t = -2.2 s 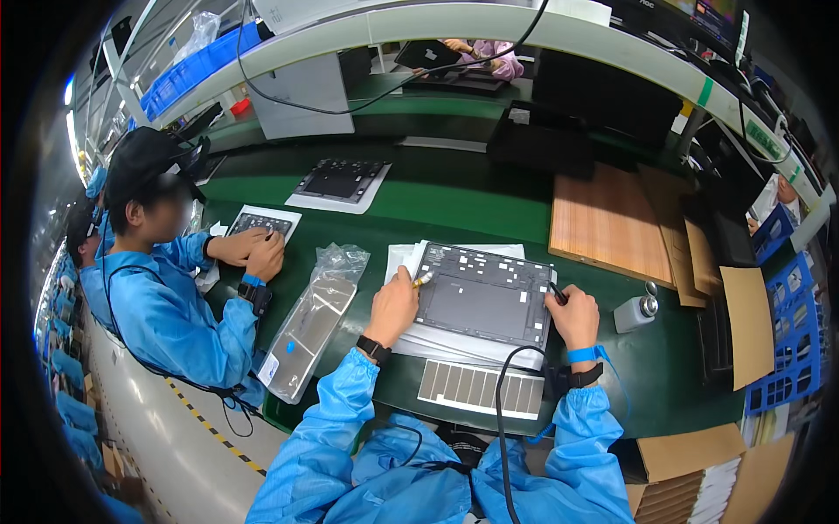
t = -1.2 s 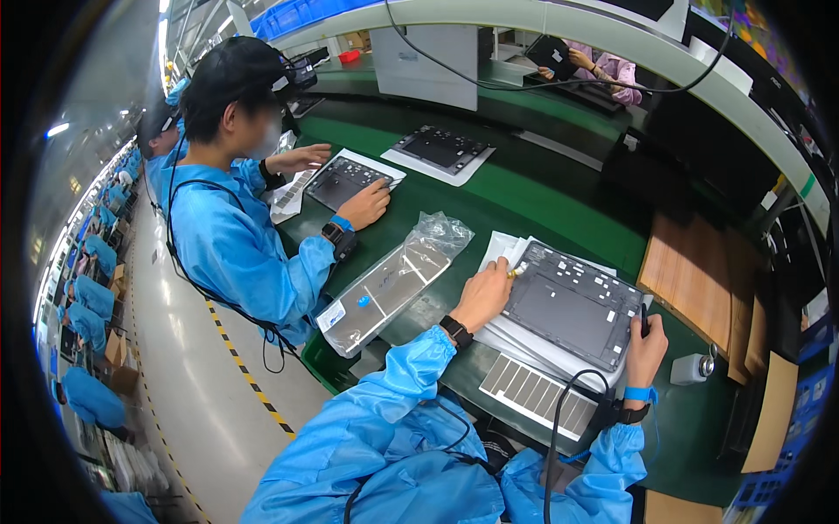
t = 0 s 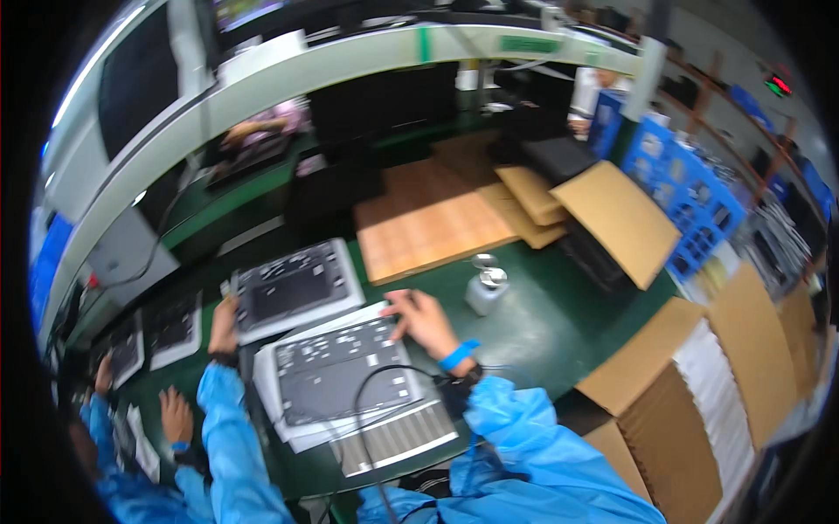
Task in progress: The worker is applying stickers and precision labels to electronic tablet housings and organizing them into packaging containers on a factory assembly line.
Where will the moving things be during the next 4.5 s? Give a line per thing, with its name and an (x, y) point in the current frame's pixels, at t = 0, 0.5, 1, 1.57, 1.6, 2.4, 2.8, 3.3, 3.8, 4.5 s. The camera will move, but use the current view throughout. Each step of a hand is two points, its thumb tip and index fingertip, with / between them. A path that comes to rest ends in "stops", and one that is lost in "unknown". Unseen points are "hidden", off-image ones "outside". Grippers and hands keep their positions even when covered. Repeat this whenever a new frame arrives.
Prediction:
gray tablet housing with white liner: (291, 286) (291, 276) (269, 275) (245, 300) stops
black tweezers: (404, 307) (402, 314) (384, 323) (411, 318) (408, 332) (415, 419) (545, 294) (531, 277) (527, 278) (323, 320)
yellow swab tool with white tip: (228, 291) (243, 276) (280, 290) (290, 444) (294, 441) (416, 389) (505, 279) (499, 276) (493, 279) (307, 344)
left hand: (232, 299)/(238, 298) (236, 285)/(236, 285) (291, 308)/(279, 294) (294, 435)/(303, 432) (304, 437)/(311, 433) (325, 443)/(323, 429) (298, 453)/(293, 440) unknown
right hand: (393, 296)/(386, 298) (388, 314)/(392, 318) (383, 323)/(387, 322) (385, 321)/(380, 321) (386, 338)/(382, 339) (403, 406)/(403, 407) (517, 292)/(519, 282) (510, 280)/(526, 285) (505, 280)/(526, 287) (316, 341)/(328, 341)

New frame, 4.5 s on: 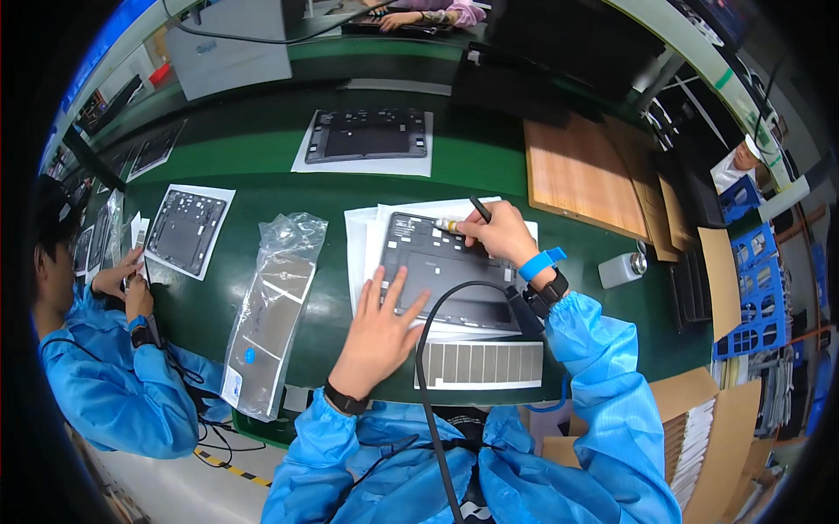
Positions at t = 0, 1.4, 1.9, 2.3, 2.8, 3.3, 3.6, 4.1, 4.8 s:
black tweezers: (481, 211) (536, 425) (488, 382) (483, 382) (483, 382) (498, 381) (591, 285) (558, 253) (586, 252)
yellow swab tool with white tip: (447, 225) (390, 402) (408, 422) (409, 423) (410, 425) (411, 424) (393, 404) (495, 275) (508, 275)
left hand: (417, 326)/(424, 296) (421, 396)/(445, 382) (411, 410)/(437, 387) unknown
right hand: (463, 228)/(471, 234) (500, 395)/(494, 388) (470, 386)/(468, 375) (466, 381)/(469, 375) (464, 379)/(467, 376) (479, 379)/(481, 375) (580, 277)/(577, 276) (544, 248)/(543, 249) (573, 242)/(572, 246)

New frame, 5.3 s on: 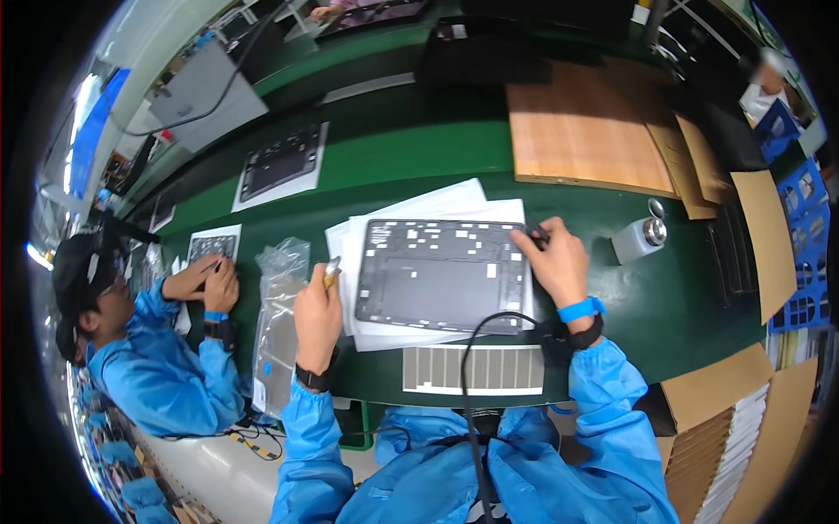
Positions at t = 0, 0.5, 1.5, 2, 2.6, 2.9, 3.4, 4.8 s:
gray tablet housing with white liner: (442, 275) (439, 263) (396, 127) stops
black tweezers: (539, 237) (523, 237) (514, 251) (520, 248) (466, 387) (478, 257) (436, 209) (441, 341)
yellow swab tool with white tip: (332, 272) (362, 262) (331, 158) (357, 293) (432, 374) (438, 261) (412, 223) (389, 326)
left hand: (339, 276)/(333, 274) (359, 267)/(346, 263) (331, 165)/(324, 174) (356, 298)/(351, 269) (451, 413)/(434, 341) (394, 329)/(390, 289) (407, 335)/(404, 301) (420, 378)/(409, 323)
right hand: (517, 235)/(540, 239) (510, 237)/(525, 245) (503, 257)/(523, 253) (507, 250)/(522, 244) (428, 395)/(435, 383) (456, 268)/(467, 270) (423, 224)/(437, 223) (409, 342)/(411, 334)

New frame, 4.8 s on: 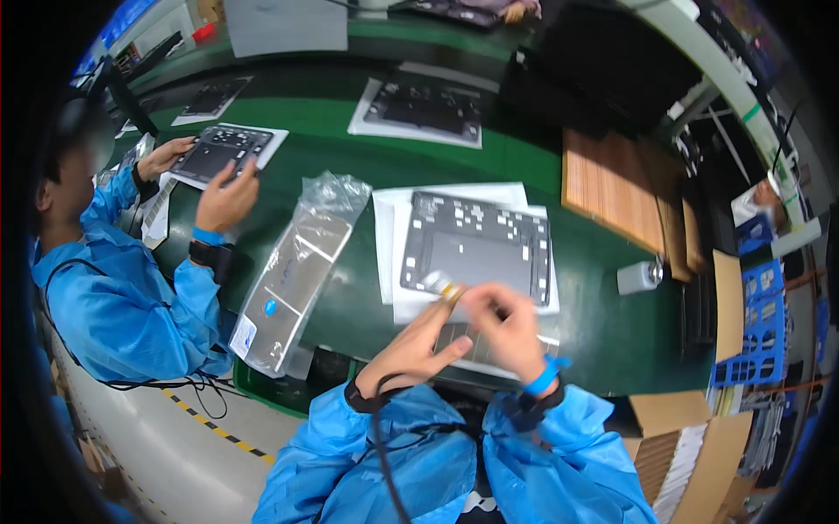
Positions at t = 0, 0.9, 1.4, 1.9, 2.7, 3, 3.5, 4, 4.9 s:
black tweezers: (498, 312) (505, 378) (495, 367) (499, 368) (501, 370) (615, 304) (569, 236) (567, 233) (576, 231)
yellow swab tool with white tip: (444, 288) (401, 388) (412, 395) (415, 400) (415, 399) (421, 392) (508, 253) (509, 252) (517, 247)
left hand: (469, 345)/(457, 290) (422, 376)/(446, 355) (420, 382)/(458, 361) (419, 384)/(461, 366) (420, 382)/(460, 368) (452, 368)/(470, 348) (509, 246)/(528, 220) (512, 241)/(529, 219) (518, 238)/(536, 224)
right hand: (467, 307)/(466, 301) (487, 368)/(490, 370) (479, 364)/(484, 357) (486, 362)/(489, 360) (489, 364)/(491, 363) (596, 290)/(595, 292) (558, 228)/(558, 230) (557, 224)/(557, 228) (577, 216)/(574, 231)

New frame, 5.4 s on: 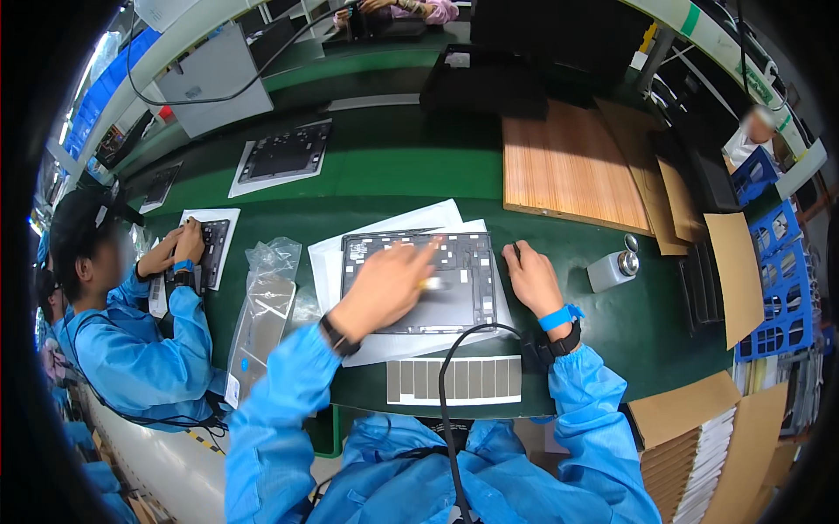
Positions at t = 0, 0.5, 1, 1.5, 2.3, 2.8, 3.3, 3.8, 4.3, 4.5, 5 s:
gray tablet housing with white liner: (419, 282) (440, 276) (443, 281) (476, 245) (393, 146) (335, 159) stops
gray tablet housing with white liner: hidden hidden (326, 301) (326, 301) (326, 301) (390, 281) (403, 277) (392, 275) (446, 279) stops
black tweezers: (516, 253) (536, 248) (548, 256) (580, 213) (469, 133) (521, 269) (505, 254) (478, 262) (512, 304) (465, 352) (482, 259)
yellow swab tool with white tip: (429, 283) (363, 334) (374, 325) (384, 329) (362, 339) (359, 302) (346, 302) (344, 302) (395, 311) (424, 319) (445, 227)
left hand: (419, 279)/(433, 239) (359, 334)/(351, 291) (369, 321)/(365, 282) (375, 322)/(381, 288) (356, 333)/(363, 312) (361, 304)/(348, 260) (350, 301)/(330, 260) (348, 301)/(332, 265) (406, 315)/(383, 266) (433, 335)/(409, 274) (408, 314)/(403, 258)
right hand: (511, 248)/(516, 255) (518, 247)/(524, 253) (526, 258)/(531, 252) (559, 214)/(560, 218) (459, 134)/(467, 143) (504, 272)/(526, 271) (488, 257)/(496, 262) (468, 262)/(472, 250) (504, 303)/(491, 280) (439, 348)/(429, 325) (446, 258)/(449, 256)

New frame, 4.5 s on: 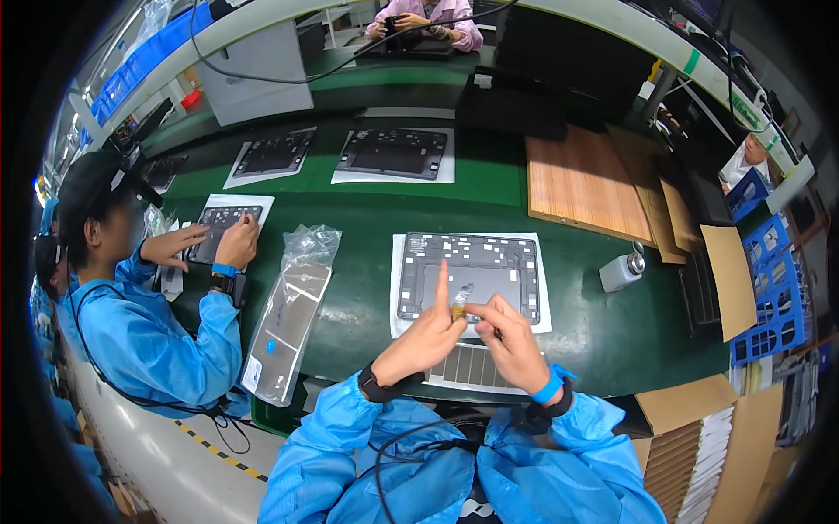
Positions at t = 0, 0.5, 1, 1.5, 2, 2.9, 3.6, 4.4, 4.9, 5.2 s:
black tweezers: (498, 333) (513, 252) hidden hidden hidden (492, 386) (489, 379) (486, 376) (490, 380) (586, 329)
yellow swab tool with white tip: (460, 304) (481, 223) (452, 241) (453, 239) (437, 292) (403, 408) (416, 417) (415, 416) (404, 412) (396, 410)
sheet of gray sticker strips: (475, 367) (475, 367) (475, 367) (475, 367) (475, 367) (475, 367) (495, 355) (495, 355) (491, 355) (488, 355)
left hand: (466, 320)/(445, 264) (440, 302)/(441, 249) (421, 308)/(424, 271) (404, 308)/(413, 271) (403, 303)/(409, 275) (407, 394)/(432, 373) (408, 399)/(449, 384) (408, 398)/(451, 384) unknown
right hand: (474, 330)/(467, 308) (481, 251)/(482, 250) (465, 241)/(469, 246) (454, 240)/(465, 243) (417, 315)/(415, 317) (480, 385)/(483, 378) (478, 372)/(480, 372) (472, 369)/(475, 371) (478, 372)/(482, 373) (570, 315)/(571, 317)

